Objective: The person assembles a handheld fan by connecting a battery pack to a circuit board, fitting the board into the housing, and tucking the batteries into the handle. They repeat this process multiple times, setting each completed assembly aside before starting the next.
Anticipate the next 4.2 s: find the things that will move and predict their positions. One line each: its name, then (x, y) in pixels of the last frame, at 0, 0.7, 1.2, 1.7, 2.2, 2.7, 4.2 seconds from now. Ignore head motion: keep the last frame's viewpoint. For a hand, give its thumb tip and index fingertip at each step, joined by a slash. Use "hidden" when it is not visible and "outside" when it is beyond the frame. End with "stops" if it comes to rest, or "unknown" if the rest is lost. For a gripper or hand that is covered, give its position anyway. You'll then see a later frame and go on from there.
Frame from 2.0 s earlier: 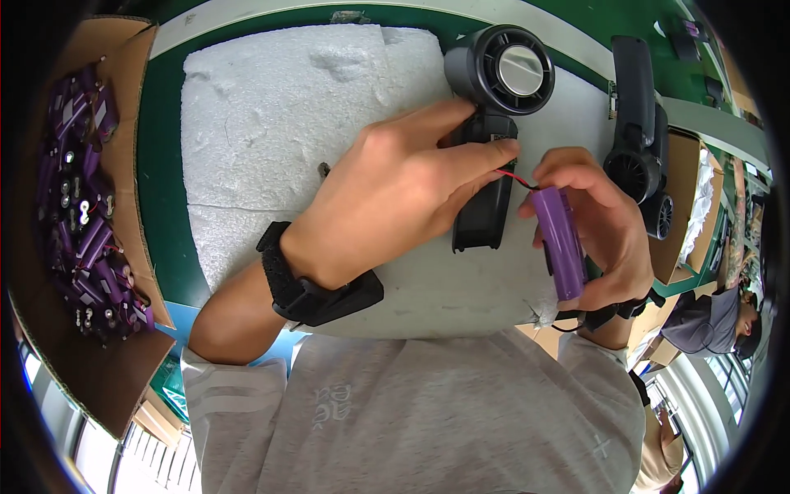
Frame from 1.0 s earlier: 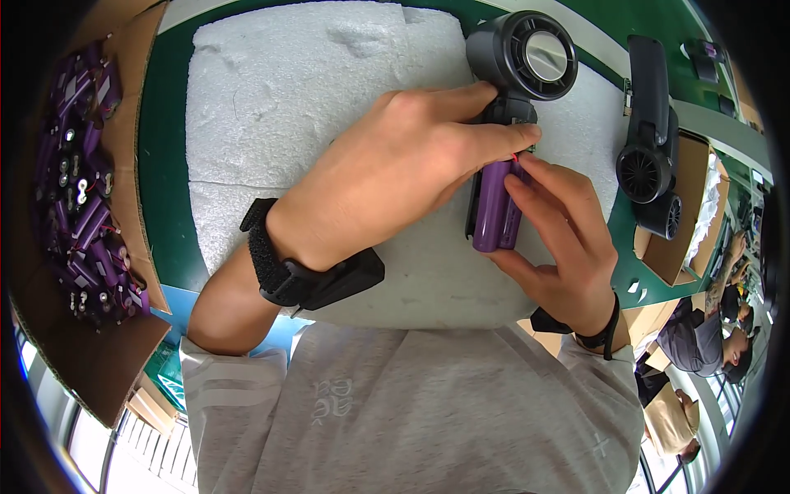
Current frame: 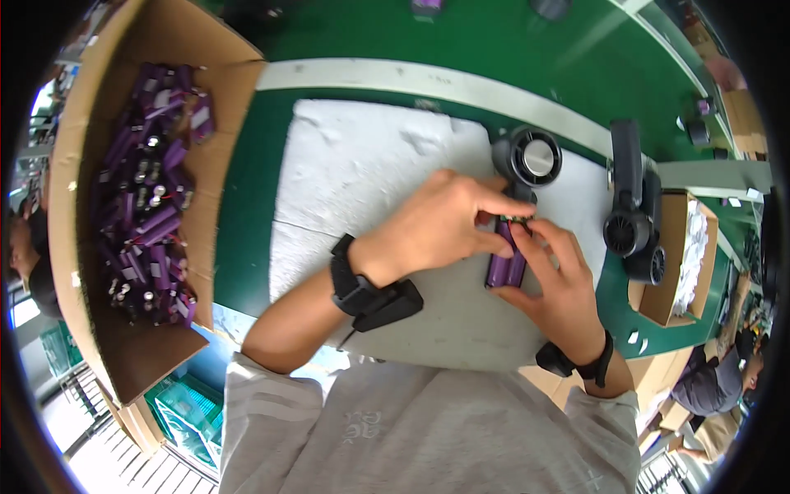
black handheld fan housing: (520, 198) (590, 21) stops
purple battery pack: (506, 256) (570, 45) stops
black handheld fan housing: hidden outside (274, 6) (500, 147) (531, 218) stops
purple battery pack: (201, 117) (201, 117) (201, 117) (201, 117) (201, 117) (206, 94) (546, 265)
small green circuit board: hidden hidden hidden hidden (473, 214) (473, 214) (510, 218)
left hand: (500, 245)/(529, 203) (462, 134)/(457, 78) (348, 0)/outside (458, 206)/(488, 203) (308, 112)/(303, 81) (228, 103)/(208, 76) (480, 237)/(509, 228)
right hand: (506, 290)/(516, 231) (526, 170)/(544, 121) (505, 228)/(508, 211) (530, 212)/(546, 162) (507, 229)/(529, 167) (515, 240)/(531, 187) (518, 246)/(527, 235)

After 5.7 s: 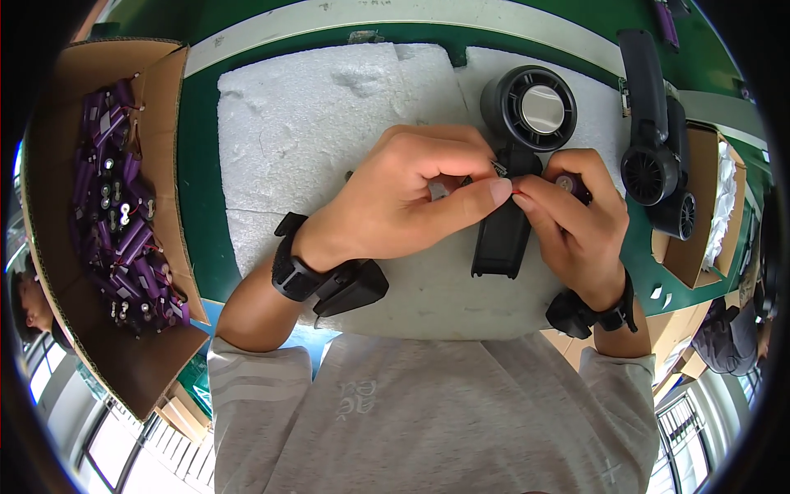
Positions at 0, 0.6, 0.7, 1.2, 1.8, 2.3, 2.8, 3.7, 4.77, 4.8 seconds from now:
purple battery pack: (571, 188) (574, 195) (563, 199) (561, 201) (565, 200) (563, 198) (564, 212) (554, 205) (570, 206) (571, 205)
small green circuit board: (496, 172) (480, 177) (482, 177) (494, 170) (494, 177) (501, 179) (516, 175) (519, 172) stops
left hand: (490, 191)/(480, 199) (482, 203)/(497, 180) (483, 209)/(508, 173) (477, 204)/(511, 154) (474, 211)/(511, 166) (471, 208)/(512, 176) (477, 195)/(528, 167) (474, 184)/(515, 163) (483, 195)/(518, 156) (484, 196)/(519, 157)
right hand: (515, 200)/(520, 182) (515, 208)/(519, 187) (512, 211)/(514, 191) (517, 216)/(517, 205) (522, 214)/(523, 205) (520, 213)/(521, 205) (517, 206)/(527, 179) (508, 183)/(528, 150) (529, 179)/(544, 162) (529, 181)/(543, 163)

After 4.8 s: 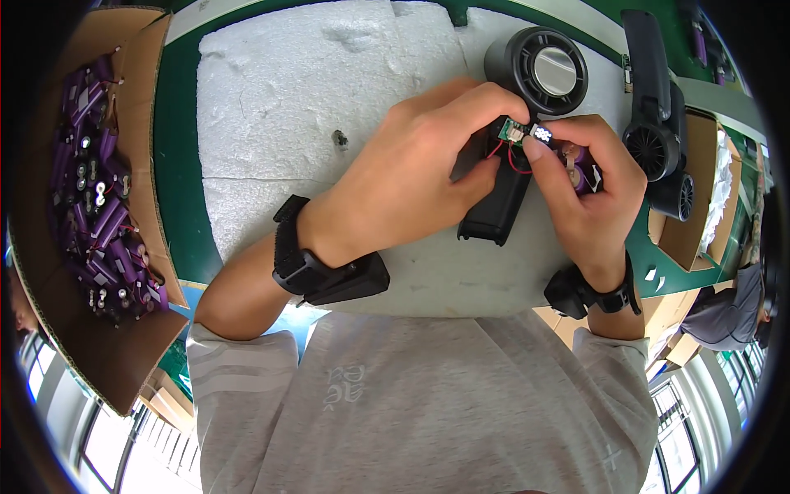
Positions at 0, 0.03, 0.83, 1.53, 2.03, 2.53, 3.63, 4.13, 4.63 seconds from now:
black handheld fan housing: (520, 132) (519, 132) (516, 133) (514, 138) (477, 88) (480, 91) (486, 89) (494, 91) (476, 77)
purple battery pack: (579, 169) (579, 169) (570, 179) (557, 178) (532, 134) (532, 134) (532, 133) (552, 139) (535, 165)
small green circuit board: (526, 133) (525, 133) (515, 144) (517, 163) (471, 109) (477, 109) (486, 106) (493, 107) (479, 96)
white adhesive backing paper: hidden hidden hidden hidden (549, 134) (551, 135) (548, 136) hidden (669, 22)
left hand: (480, 160)/(519, 119) (480, 162)/(519, 120) (483, 161)/(505, 122) (488, 156)/(528, 147) (437, 121)/(489, 97) (444, 124)/(494, 97) (454, 120)/(503, 92) (455, 119)/(502, 89) (454, 114)/(492, 83)
right hand: (529, 144)/(546, 126) (529, 146)/(545, 128) (521, 154)/(533, 133) (523, 181)/(532, 142) (551, 158)/(551, 128) (542, 156)/(547, 146) (552, 141)/(553, 128) unknown

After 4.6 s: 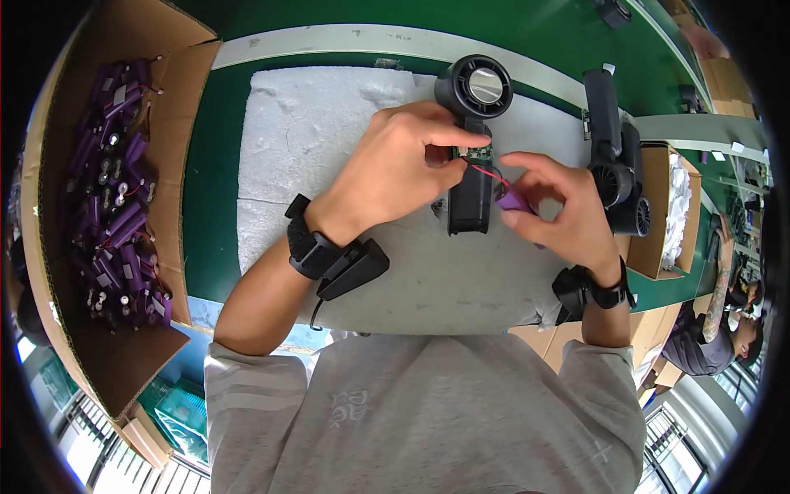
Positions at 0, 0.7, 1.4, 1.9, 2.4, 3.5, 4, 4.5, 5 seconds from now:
black handheld fan housing: (474, 137) (486, 134) (475, 137) (475, 141) (473, 133) outside stops
purple battery pack: (516, 205) (528, 234) (477, 215) (479, 209) (472, 193) outside stops
black handheld fan housing: (605, 146) (605, 146) (605, 146) (605, 146) (605, 146) (600, 127) (590, 131) (485, 171) (510, 174)
purple battery pack: hidden hidden hidden hidden hidden hidden hidden (127, 188) (551, 204)
small green circuit board: hidden hidden hidden hidden hidden hidden (573, 110) (470, 189) (470, 189)
left hand: (455, 166)/(485, 142) (461, 184)/(489, 152) (453, 175)/(490, 150) (457, 178)/(489, 153) (459, 199)/(487, 148) (174, 150)/(153, 122) (151, 182)/(143, 170) (79, 183)/(78, 172) (496, 206)/(497, 158)
right hand: (515, 220)/(502, 160) (530, 294)/(509, 186) (483, 254)/(479, 191) (485, 248)/(481, 203) (473, 236)/(481, 178) (584, 131)/(614, 89) (598, 155)/(606, 137) (509, 221)/(504, 209) (509, 211)/(533, 191)

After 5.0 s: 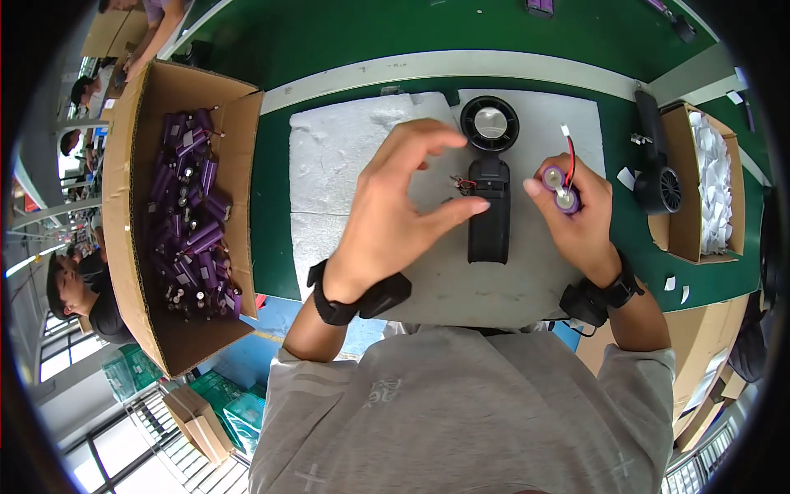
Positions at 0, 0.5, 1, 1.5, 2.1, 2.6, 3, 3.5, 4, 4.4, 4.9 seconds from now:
purple battery pack: (560, 190) (525, 212) (529, 229) (525, 228) (565, 214) (549, 195) (548, 207) (547, 208) (548, 212) (546, 218) (542, 207)
small green circuit board: (460, 184) (480, 185) (481, 192) (489, 181) (477, 186) (482, 170) (486, 175) (485, 174) (482, 170) (490, 171) (503, 175)
left hand: (486, 196)/(471, 151) (494, 214)/(494, 179) (470, 207)/(489, 181) (474, 211)/(493, 202) (495, 213)/(494, 198) (492, 190)/(496, 182) (484, 200)/(500, 184) (476, 201)/(495, 165) (476, 198)/(489, 162) (479, 197)/(494, 163) (476, 190)/(506, 160)
right hand: (521, 203)/(538, 179) (503, 193)/(516, 185) (509, 213)/(511, 204) (512, 213)/(506, 199) (520, 196)/(520, 179) (515, 201)/(509, 182) (511, 204)/(507, 186) (506, 206)/(506, 194) (512, 200)/(508, 187) (510, 202)/(509, 191) (511, 191)/(515, 160)

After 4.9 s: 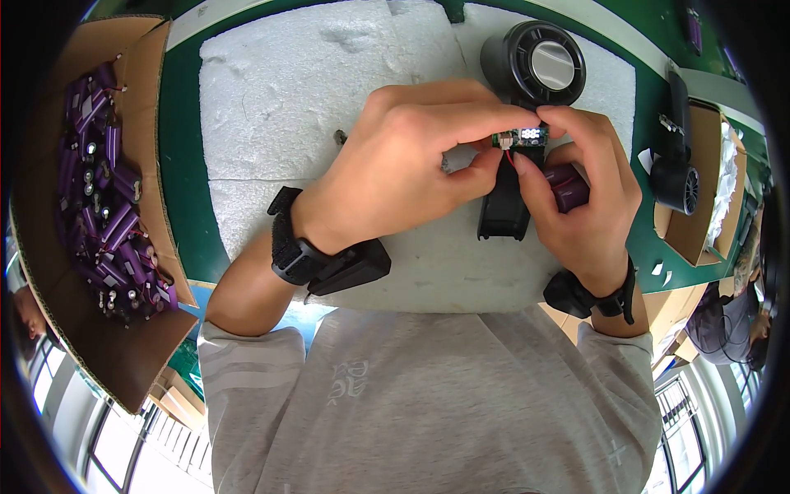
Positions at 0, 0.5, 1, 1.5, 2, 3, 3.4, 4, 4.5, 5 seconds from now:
black handheld fan housing: (525, 123) (525, 123) (525, 123) (523, 126) (522, 126) (522, 128) (501, 96) stops
purple battery pack: (567, 188) (569, 176) (573, 176) (583, 175) (577, 175) (566, 180) (555, 151) (552, 145) (548, 150) (556, 146)
small green circuit board: (522, 136) (531, 137) (534, 138) (526, 133) (520, 140) (527, 153) (503, 119) (501, 109) stops
left hand: (475, 146)/(530, 116) (480, 141)/(522, 123) (492, 151)/(525, 128) (494, 164)/(524, 119) (496, 161)/(515, 121) (498, 148)/(535, 137) (469, 124)/(514, 103) (473, 125)/(518, 103) (465, 128)/(511, 107) (470, 127)/(510, 105)
right hand: (522, 154)/(542, 118) (518, 151)/(534, 113) (526, 149)/(539, 114) (536, 144)/(543, 123) (531, 148)/(534, 128) (526, 180)/(550, 143) (553, 165)/(564, 145) (569, 170)/(575, 158) (567, 174)/(570, 165) (581, 170)/(587, 162)

